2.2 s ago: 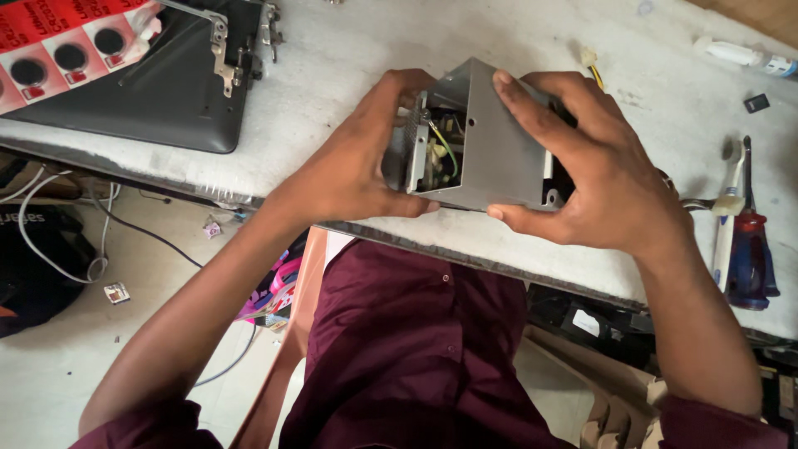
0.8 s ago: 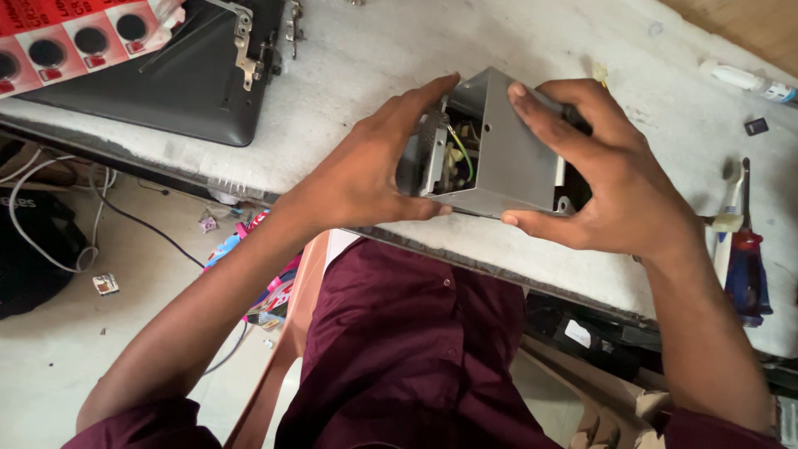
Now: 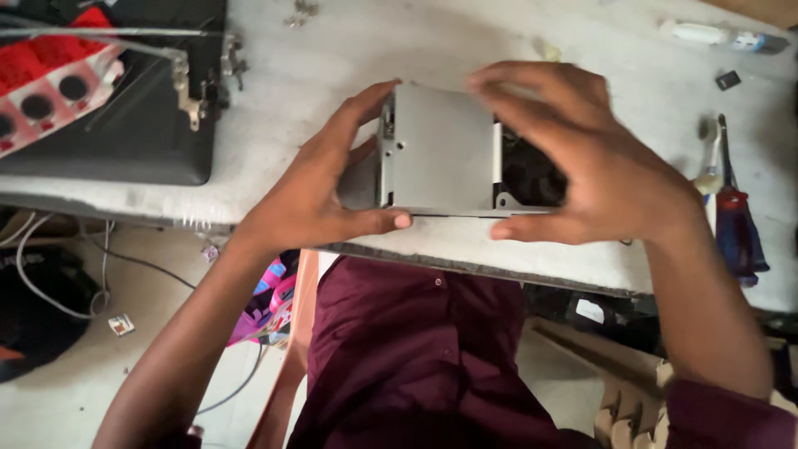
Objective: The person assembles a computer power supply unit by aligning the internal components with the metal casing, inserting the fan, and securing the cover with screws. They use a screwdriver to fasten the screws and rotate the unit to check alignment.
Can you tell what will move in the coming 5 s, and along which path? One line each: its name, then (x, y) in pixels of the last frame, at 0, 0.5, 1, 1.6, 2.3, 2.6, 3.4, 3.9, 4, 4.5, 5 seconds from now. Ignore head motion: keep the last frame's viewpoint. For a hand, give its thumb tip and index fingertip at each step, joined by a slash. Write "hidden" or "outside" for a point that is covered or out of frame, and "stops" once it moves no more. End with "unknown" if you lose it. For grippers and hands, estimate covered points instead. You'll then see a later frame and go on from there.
grey metal power supply unit with cover, fan and cables: (474, 152) (487, 158) (485, 157) (483, 164) (498, 234) (504, 236) (498, 247) (495, 246) (495, 246) (493, 219) (492, 148)
left hand: (408, 223)/(392, 82) (405, 219)/(391, 88) (401, 220)/(386, 87) (403, 226)/(387, 92) (391, 234)/(390, 230) (390, 259)/(414, 188) (406, 268)/(415, 205) (400, 260)/(407, 204) (402, 261)/(411, 202) (411, 264)/(412, 152) (404, 218)/(387, 90)
right hand: (496, 239)/(482, 92) (559, 226)/(584, 107) (551, 228)/(586, 103) (537, 235)/(585, 113) (478, 307)/(490, 298) (478, 305)/(486, 288) (495, 304)/(497, 312) (485, 300)/(490, 309) (484, 301)/(492, 307) (472, 284)/(517, 225) (496, 217)/(490, 88)

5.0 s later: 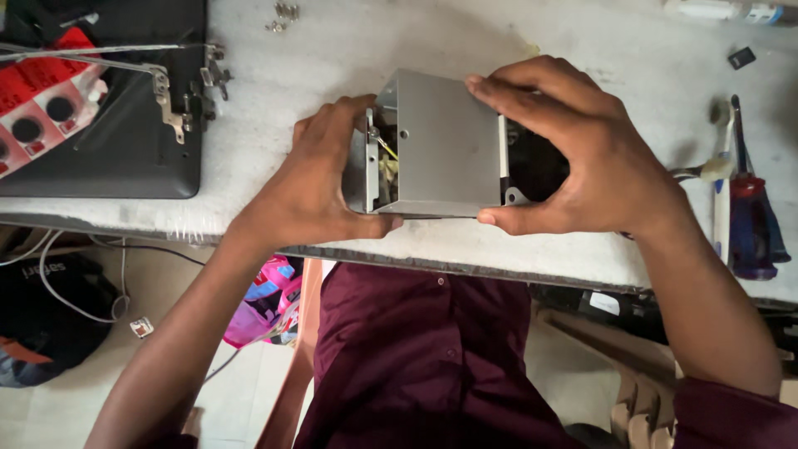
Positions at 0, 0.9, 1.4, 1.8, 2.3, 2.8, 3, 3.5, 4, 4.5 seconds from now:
grey metal power supply unit with cover, fan and cables: (480, 150) (479, 149) (477, 145) (477, 150) (471, 164) (468, 156) (460, 153) (462, 159) (467, 165) (472, 160)
left hand: (396, 224)/(371, 94) (396, 223)/(377, 93) (391, 220)/(374, 92) (392, 224)/(378, 93) (392, 233)/(382, 101) (399, 226)/(378, 74) (397, 227)/(378, 76) (398, 189)/(391, 94) (400, 224)/(389, 98) (399, 220)/(395, 97)
right hand: (487, 221)/(472, 90) (491, 224)/(468, 93) (490, 221)/(466, 93) (494, 224)/(480, 99) (486, 233)/(480, 118) (484, 229)/(468, 110) (477, 226)/(453, 110) (469, 228)/(435, 119) (481, 233)/(454, 117) (552, 191)/(554, 122)

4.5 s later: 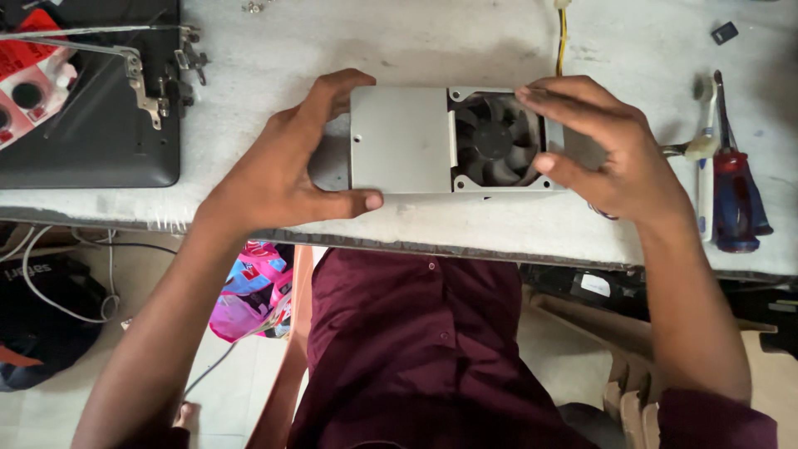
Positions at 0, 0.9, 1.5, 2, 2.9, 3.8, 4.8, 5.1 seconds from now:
grey metal power supply unit with cover, fan and cables: (449, 141) (466, 229) (474, 232) (473, 229) (531, 199) (539, 202) (530, 194) (528, 195)
left hand: (378, 204)/(366, 79) (372, 258)/(377, 268) (378, 265)/(374, 172) (365, 269)/(371, 176) (453, 267)/(465, 257) (513, 169)/(532, 97) (502, 171)/(533, 82) (505, 165)/(544, 71)
right hand: (532, 168)/(530, 98) (506, 275)/(547, 219) (427, 254)/(429, 240) (443, 258)/(439, 257) (509, 334)/(549, 221) (555, 197)/(605, 104) (531, 188)/(592, 94) (539, 148)/(573, 110)

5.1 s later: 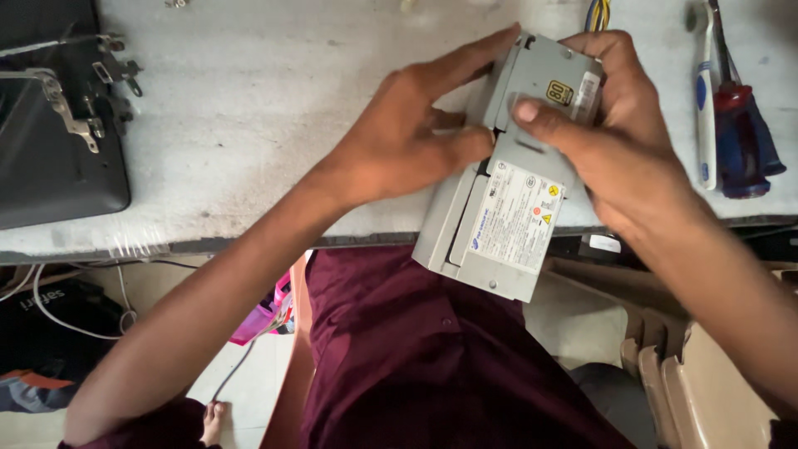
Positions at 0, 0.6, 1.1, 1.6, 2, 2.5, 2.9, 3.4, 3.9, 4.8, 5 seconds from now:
grey metal power supply unit with cover, fan and cables: (514, 168) (514, 171) (517, 168) (521, 165) (523, 158) (522, 159) (529, 161) (528, 164) (405, 102) (378, 93) (388, 88)
left hand: (480, 138)/(514, 20) (492, 140)/(509, 43) (493, 144)/(508, 43) (488, 137)/(514, 35) (483, 225)/(457, 136) (473, 211)/(456, 134) (478, 215)/(466, 132) (532, 316)/(464, 147) (316, 134)/(317, 80) (306, 179)/(201, 42) (341, 170)/(275, 67)
right hand: (521, 112)/(558, 61) (514, 121)/(536, 49) (529, 131)/(550, 43) (509, 163)/(558, 41) (509, 156)/(562, 40) (493, 144)/(558, 38) (537, 106)/(569, 54) (578, 114)/(565, 89) (496, 100)/(499, 42) (465, 89)/(455, 44) (459, 84)/(455, 31)

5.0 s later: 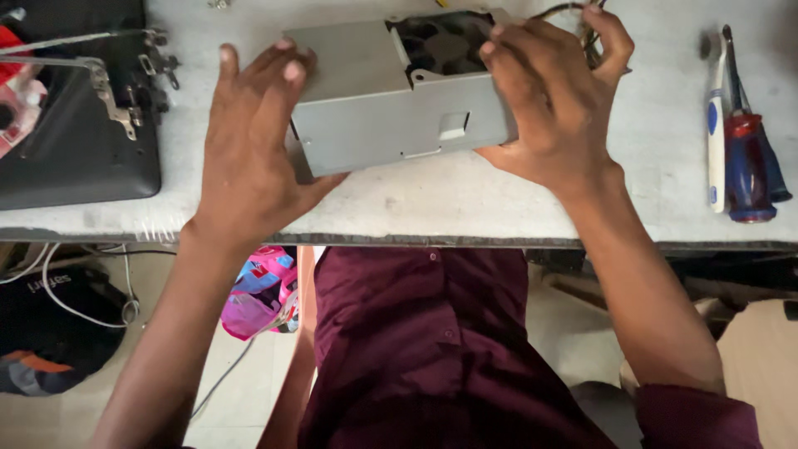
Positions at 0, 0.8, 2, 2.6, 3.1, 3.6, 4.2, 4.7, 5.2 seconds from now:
grey metal power supply unit with cover, fan and cables: (409, 94) (418, 93) (400, 116) (409, 125) (409, 120) (406, 123) stops
left hand: (358, 169)/(307, 67) (346, 158)/(319, 79) (339, 189)/(339, 135) (381, 164)/(360, 109) (375, 165)/(357, 114) (374, 167)/(356, 117) (375, 168)/(354, 122) stops
right hand: (476, 94)/(475, 43) (480, 121)/(524, 36) (476, 168)/(509, 114) (470, 197)/(510, 122) (476, 185)/(512, 124) (436, 192)/(435, 123) (438, 147)/(444, 94) (439, 122)/(474, 108) (437, 123)/(473, 109)

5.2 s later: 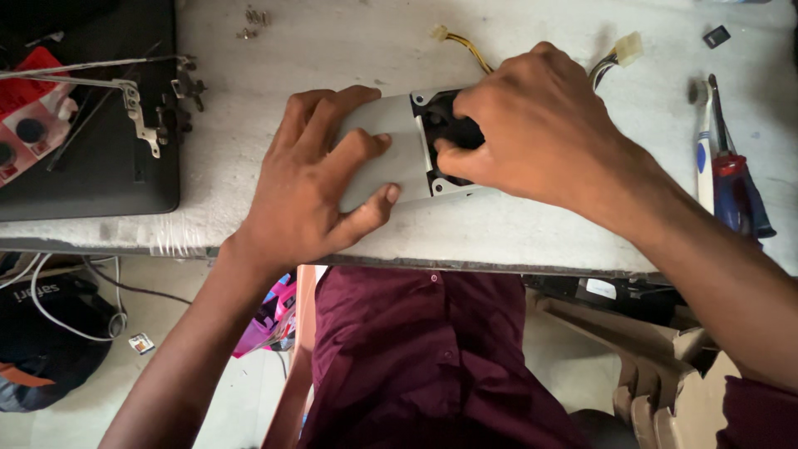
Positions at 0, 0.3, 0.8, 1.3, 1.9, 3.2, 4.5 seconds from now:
grey metal power supply unit with cover, fan and cables: (421, 147) (424, 164) (432, 183) (438, 186) (434, 187) (434, 185) (426, 187)
left hand: (392, 189)/(377, 144) (417, 231)/(381, 158) (416, 251)/(393, 194) (393, 214)/(394, 209) (407, 236)/(399, 209) (396, 231)/(395, 227) (379, 217)/(384, 210)
right hand: (450, 145)/(482, 134) (448, 165)/(475, 145) (454, 194)/(498, 163) (464, 191)/(503, 176) (572, 218)/(585, 216) (450, 234)/(463, 207) (543, 206)/(567, 203)

